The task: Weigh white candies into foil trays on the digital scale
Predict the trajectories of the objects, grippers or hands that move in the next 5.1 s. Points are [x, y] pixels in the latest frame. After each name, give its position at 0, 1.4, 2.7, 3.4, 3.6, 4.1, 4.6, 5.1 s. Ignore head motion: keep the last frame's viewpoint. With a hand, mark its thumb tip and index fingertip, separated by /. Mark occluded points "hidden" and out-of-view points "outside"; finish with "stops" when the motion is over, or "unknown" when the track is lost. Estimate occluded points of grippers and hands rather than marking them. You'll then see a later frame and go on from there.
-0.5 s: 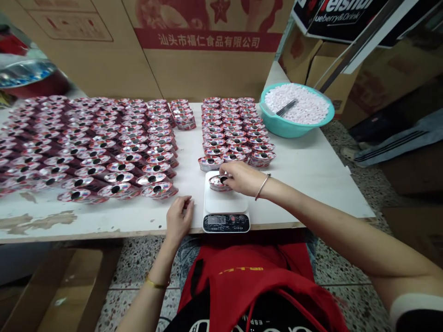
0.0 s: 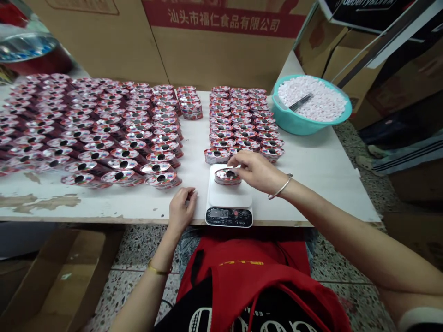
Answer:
pinch of white candies: hidden hidden hidden hidden [308, 114] [300, 104] [233, 169] [251, 152]
left hand: [196, 193]/[196, 190] [196, 193]/[196, 190] [240, 188]/[236, 166] [214, 189]/[217, 172] unknown
right hand: [235, 168]/[229, 169] [236, 165]/[231, 143] [283, 173]/[281, 163] [307, 109]/[312, 110] [300, 108]/[302, 109] [299, 99]/[298, 106] [237, 169]/[230, 171] [251, 157]/[252, 157]

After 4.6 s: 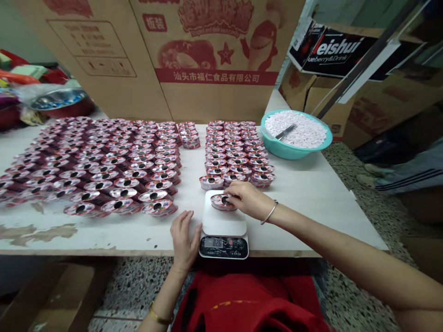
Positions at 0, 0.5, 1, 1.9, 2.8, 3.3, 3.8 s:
oval red foil tray: [223, 202] [223, 202] [223, 202] [223, 202] [223, 202] [223, 202] [232, 198]
pinch of white candies: [226, 196] [240, 182] [232, 196] hidden hidden hidden hidden
left hand: [198, 224]/[193, 211] [200, 224]/[195, 212] [199, 224]/[195, 213] [200, 224]/[196, 213] [200, 224]/[197, 213] [200, 223]/[197, 213] [240, 207]/[241, 192]
right hand: [229, 197]/[223, 198] [240, 186]/[242, 186] [228, 196]/[232, 197] [226, 193]/[223, 200] [266, 201]/[262, 207] [235, 195]/[230, 185] [279, 213]/[274, 204]

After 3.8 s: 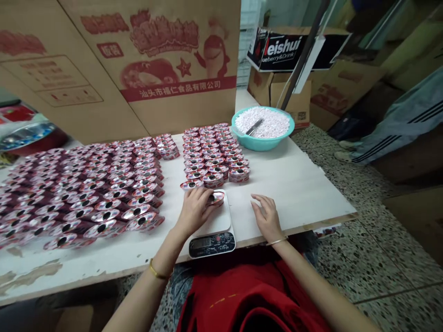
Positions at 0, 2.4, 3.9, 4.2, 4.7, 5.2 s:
oval red foil tray: hidden hidden [169, 156] [199, 199] [167, 214] [167, 214]
right hand: [254, 202]/[250, 195] [263, 204]/[269, 196] [267, 200]/[275, 194] [266, 201]/[272, 196] [241, 209]/[238, 206] [221, 217]/[219, 212]

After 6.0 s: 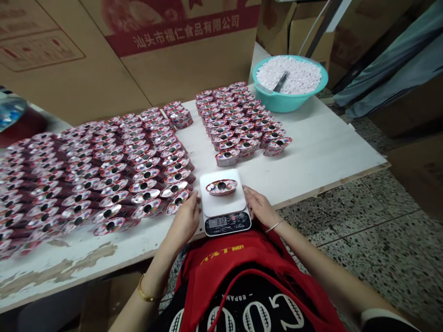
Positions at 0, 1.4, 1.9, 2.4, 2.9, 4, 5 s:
oval red foil tray: [221, 187] [221, 187] [221, 187] [221, 187] [221, 187] [221, 187] [213, 182]
white digital scale: [224, 203] [217, 197] stops
pinch of white candies: hidden hidden hidden hidden [210, 176] [221, 162] [225, 177]
left hand: [198, 205]/[200, 190] [194, 194]/[198, 177] [180, 207]/[179, 196] [179, 214]/[176, 202] [188, 229]/[187, 216] [196, 167]/[199, 165] [211, 180]/[211, 175]
right hand: [244, 190]/[238, 186] [299, 64]/[297, 70] unknown

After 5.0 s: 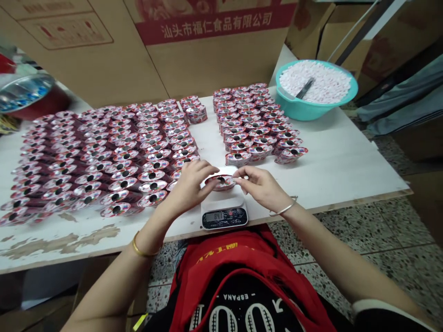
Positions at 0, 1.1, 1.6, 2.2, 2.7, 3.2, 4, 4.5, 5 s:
small handful of white candies: hidden hidden hidden [288, 97] [219, 176] [229, 161] [240, 183] [242, 195] [236, 196]
right hand: [233, 179]/[233, 180] [331, 74]/[333, 72] unknown

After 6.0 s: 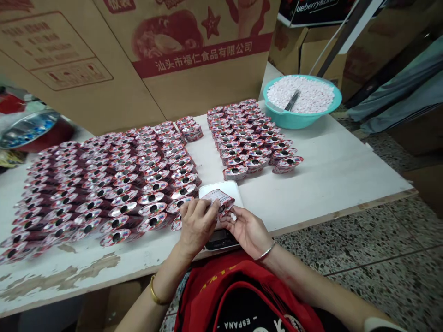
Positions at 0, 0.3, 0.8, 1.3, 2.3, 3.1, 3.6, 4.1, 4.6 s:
oval red foil tray: [217, 202] [218, 202] [218, 201] [214, 198] [223, 199] [235, 191] [234, 154] hidden hidden
oval red foil tray: hidden hidden hidden hidden hidden hidden hidden [194, 129] [225, 199]
small handful of white candies: [233, 217] [234, 217] [231, 218] [232, 215] hidden [269, 187] [285, 203] [282, 203] [277, 211]
left hand: [214, 211]/[220, 201] [214, 210]/[220, 203] [214, 210]/[220, 205] [212, 208]/[218, 200] [207, 206]/[204, 195] [237, 197]/[237, 184] [237, 147]/[236, 138] [196, 130]/[196, 130] [229, 200]/[223, 194]
right hand: [232, 206]/[226, 205] [233, 208]/[227, 206] [232, 209]/[226, 206] [232, 209]/[225, 204] [270, 175]/[278, 165] [269, 180]/[269, 187] [287, 194]/[282, 197] [280, 196]/[277, 197] [275, 204]/[275, 203]

